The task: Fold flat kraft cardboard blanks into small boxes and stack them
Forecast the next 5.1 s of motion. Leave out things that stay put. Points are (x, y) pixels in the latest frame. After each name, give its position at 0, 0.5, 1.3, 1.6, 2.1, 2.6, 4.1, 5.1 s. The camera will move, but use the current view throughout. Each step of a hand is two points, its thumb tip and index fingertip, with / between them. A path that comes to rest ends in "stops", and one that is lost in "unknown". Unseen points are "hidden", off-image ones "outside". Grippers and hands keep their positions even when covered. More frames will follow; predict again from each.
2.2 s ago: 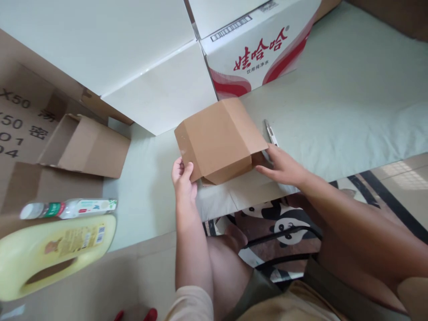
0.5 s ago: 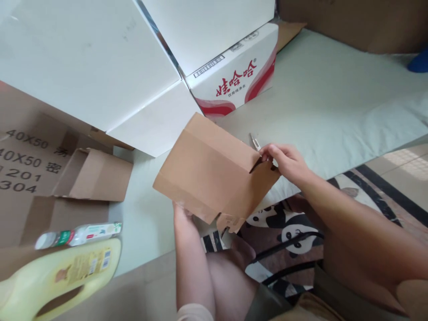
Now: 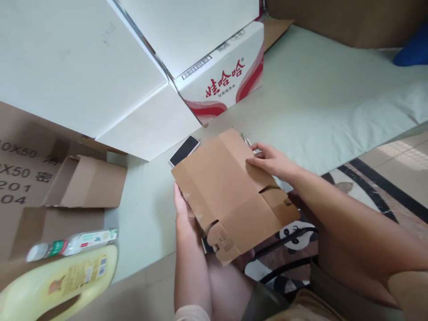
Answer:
small kraft cardboard box: (231, 194) (201, 162) outside hidden hidden hidden hidden hidden
small kraft cardboard box: (88, 183) (88, 183) (88, 183) (88, 183) (88, 183) (88, 183) (99, 197) (190, 176)
left hand: (178, 183)/(198, 183) (174, 180)/(179, 175) (175, 182)/(182, 180) (172, 182)/(179, 180) (175, 192)/(176, 191) (176, 214)/(180, 210) (94, 218)/(82, 210) (239, 198)/(228, 175)
right hand: (243, 162)/(249, 155) (250, 146)/(244, 154) (346, 91)/(341, 88) (280, 140)/(279, 129) (278, 150)/(277, 139) (281, 151)/(279, 142) (257, 255)/(252, 253) (234, 192)/(228, 170)

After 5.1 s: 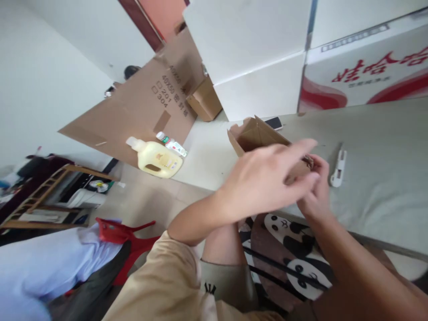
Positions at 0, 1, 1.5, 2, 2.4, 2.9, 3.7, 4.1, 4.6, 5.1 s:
small kraft cardboard box: (262, 141) (297, 165) (290, 161) (371, 133) (333, 153) (324, 157) (359, 169) (358, 172) (351, 170) (354, 170)
white utility knife: (339, 167) (339, 167) (339, 167) (339, 167) (339, 167) (342, 156) outside (358, 149) (345, 158) (403, 197)
left hand: (318, 169)/(320, 148) (255, 139)/(254, 134) (234, 144)/(234, 139) unknown
right hand: (295, 175)/(303, 156) (316, 172)/(300, 172) (313, 163)/(308, 157) (310, 186)/(304, 160) (310, 177)/(297, 170) (336, 160)/(334, 157) (417, 136)/(413, 129) (357, 147)/(349, 145) (340, 159)/(327, 152) (395, 185)/(370, 188)

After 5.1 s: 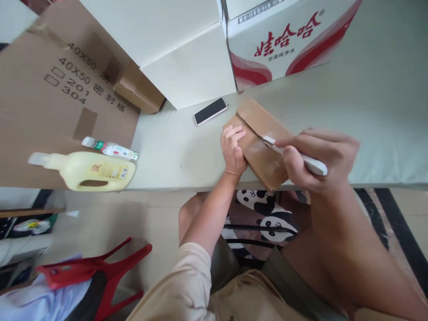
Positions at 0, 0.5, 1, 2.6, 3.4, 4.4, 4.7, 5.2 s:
small kraft cardboard box: (259, 143) (264, 142) (265, 142) (266, 140) (241, 144) (245, 133) (241, 148) (241, 164)
white utility knife: (294, 155) (316, 170) (312, 171) (400, 136) (287, 141) stops
left hand: (237, 150)/(246, 134) (237, 147)/(244, 133) (237, 147)/(244, 132) (235, 148)/(241, 132) (206, 152)/(202, 149) (212, 152)/(206, 142) unknown
right hand: (287, 148)/(276, 154) (311, 162)/(291, 166) (310, 168)/(286, 163) (401, 166)/(301, 149) (272, 165)/(265, 149) (297, 138)/(300, 148) (293, 146)/(293, 153) (280, 140)/(281, 137)

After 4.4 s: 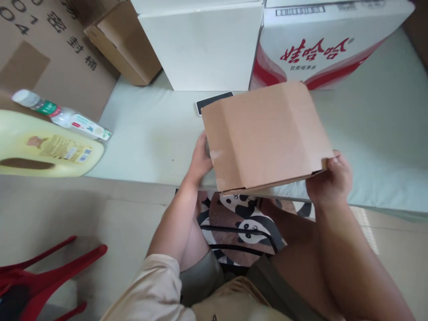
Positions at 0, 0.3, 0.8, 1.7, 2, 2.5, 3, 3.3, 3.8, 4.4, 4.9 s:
small kraft cardboard box: (266, 138) (258, 153) (251, 169) (324, 138) outside hidden hidden hidden hidden hidden hidden
small kraft cardboard box: (126, 45) (126, 45) (126, 45) (126, 45) (126, 45) (126, 45) (126, 45) (126, 45) (135, 53) (222, 146) (253, 153)
right hand: (328, 156)/(324, 165) (325, 164)/(316, 169) (303, 153)/(298, 149) (375, 172)/(370, 183) outside (354, 135)/(360, 133) (227, 113)/(230, 110) (159, 97)/(155, 92) (105, 68)/(92, 41) (207, 144)/(211, 133) (292, 150)/(308, 131)

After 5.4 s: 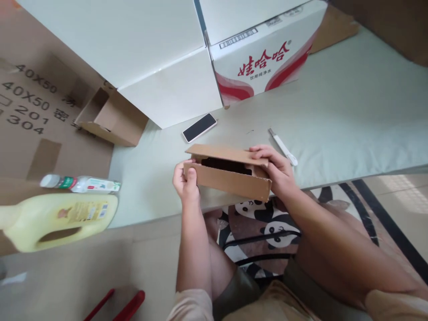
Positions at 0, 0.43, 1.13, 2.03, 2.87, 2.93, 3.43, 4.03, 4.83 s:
small kraft cardboard box: (229, 172) (227, 169) (228, 143) (231, 160) (240, 158) (242, 157) (235, 156) (235, 155) (239, 156)
white utility knife: (284, 148) (284, 148) (284, 148) (284, 148) (301, 119) (304, 123) (238, 154) (248, 162) (263, 180)
left hand: (191, 168)/(190, 163) (190, 160)/(192, 158) (202, 156)/(220, 157) (218, 176)/(225, 159) (226, 177)/(234, 159) (229, 176)/(236, 158) stops
right hand: (260, 160)/(252, 159) (269, 157)/(260, 149) (262, 173)/(260, 140) (258, 164)/(243, 155) (287, 129)/(288, 115) (281, 132)/(285, 120) (233, 158)/(225, 150) (239, 162)/(233, 162) (259, 180)/(248, 176)

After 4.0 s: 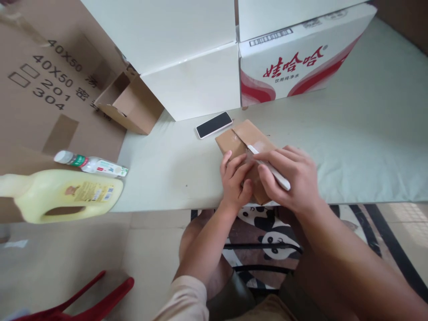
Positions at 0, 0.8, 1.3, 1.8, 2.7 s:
small kraft cardboard box: (250, 157) (252, 159) (257, 158) (257, 160) (246, 142)
white utility knife: (269, 167) (281, 188) (303, 202) (390, 188) hidden
left hand: (250, 179)/(256, 162) (248, 180)/(255, 162) (248, 179)/(255, 162) (241, 178)/(249, 162) (212, 161)/(206, 154)
right hand: (260, 166)/(252, 164) (277, 187)/(266, 182) (298, 202)/(281, 196) outside/(360, 184) (269, 170)/(269, 159)

